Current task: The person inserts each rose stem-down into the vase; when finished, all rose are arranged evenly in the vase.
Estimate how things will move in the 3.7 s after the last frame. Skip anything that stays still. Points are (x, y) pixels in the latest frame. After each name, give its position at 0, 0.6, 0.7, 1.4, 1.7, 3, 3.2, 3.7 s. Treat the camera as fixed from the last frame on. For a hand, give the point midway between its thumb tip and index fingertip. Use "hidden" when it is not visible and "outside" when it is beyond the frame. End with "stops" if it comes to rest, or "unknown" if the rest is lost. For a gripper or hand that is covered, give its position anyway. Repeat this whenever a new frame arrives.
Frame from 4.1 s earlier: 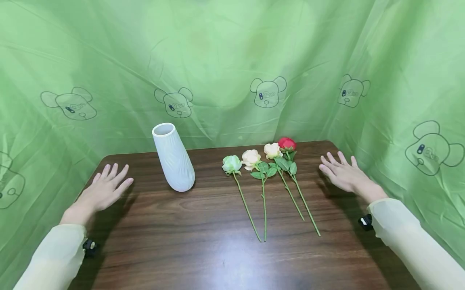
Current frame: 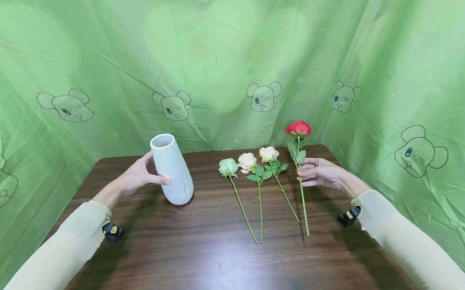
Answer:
red rose: (299, 168) (303, 161) (303, 160) (302, 153) (298, 150) (291, 138) (290, 132) (274, 122)
right hand: (300, 169) (303, 162) (303, 161) (302, 153) (298, 153) (280, 142) (278, 134) (260, 123)

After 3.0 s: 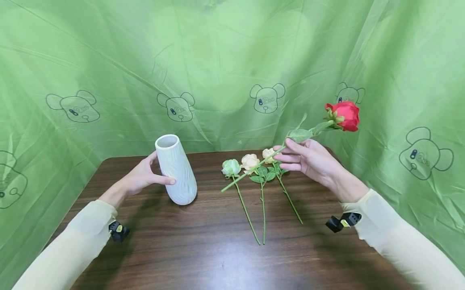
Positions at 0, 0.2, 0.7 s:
red rose: (294, 139) (293, 133) (277, 123)
right hand: (283, 143) (281, 135) (263, 124)

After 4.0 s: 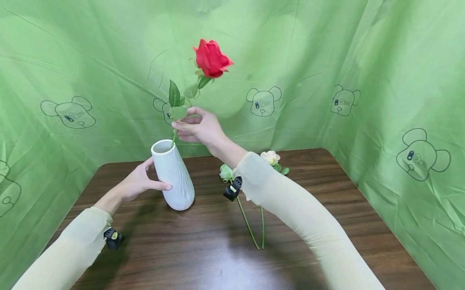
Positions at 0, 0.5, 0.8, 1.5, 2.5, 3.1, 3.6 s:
red rose: (187, 101) (172, 98) (171, 100) (166, 99) (159, 112) (161, 117) (157, 124)
right hand: (174, 120) (164, 121) (164, 119) (159, 111) (153, 125) (161, 121) (169, 115)

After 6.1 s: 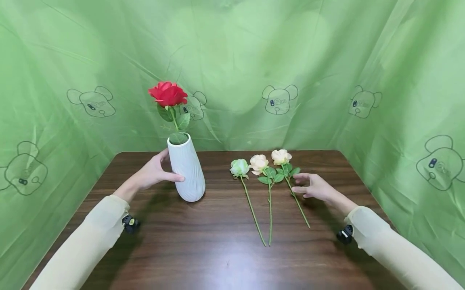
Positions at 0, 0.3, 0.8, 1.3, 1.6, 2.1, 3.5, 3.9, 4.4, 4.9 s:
peach rose: (289, 184) (289, 184) (288, 185) (288, 183) (290, 183) (289, 182) (300, 173) (298, 165) (290, 155) (285, 152)
right hand: (293, 183) (293, 186) (288, 188) (287, 187) (288, 187) (289, 187) (298, 178) (298, 170) (290, 163) (285, 155)

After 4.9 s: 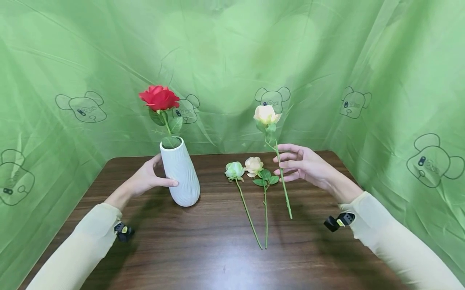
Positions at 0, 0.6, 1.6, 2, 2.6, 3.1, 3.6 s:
peach rose: (278, 153) (271, 150) (266, 151) (259, 147) (252, 133) (248, 119) hidden
right hand: (278, 156) (272, 156) (266, 154) (257, 150) (248, 136) (245, 120) unknown

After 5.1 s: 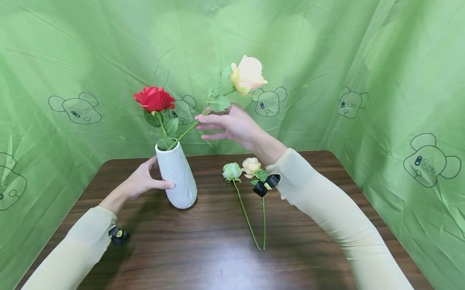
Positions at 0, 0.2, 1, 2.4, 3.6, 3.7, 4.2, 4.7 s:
peach rose: (208, 112) (201, 112) (191, 110) (175, 118) (174, 125) stops
right hand: (199, 117) (194, 115) (187, 111) (171, 128) (184, 135) (188, 135) (204, 150) (228, 158)

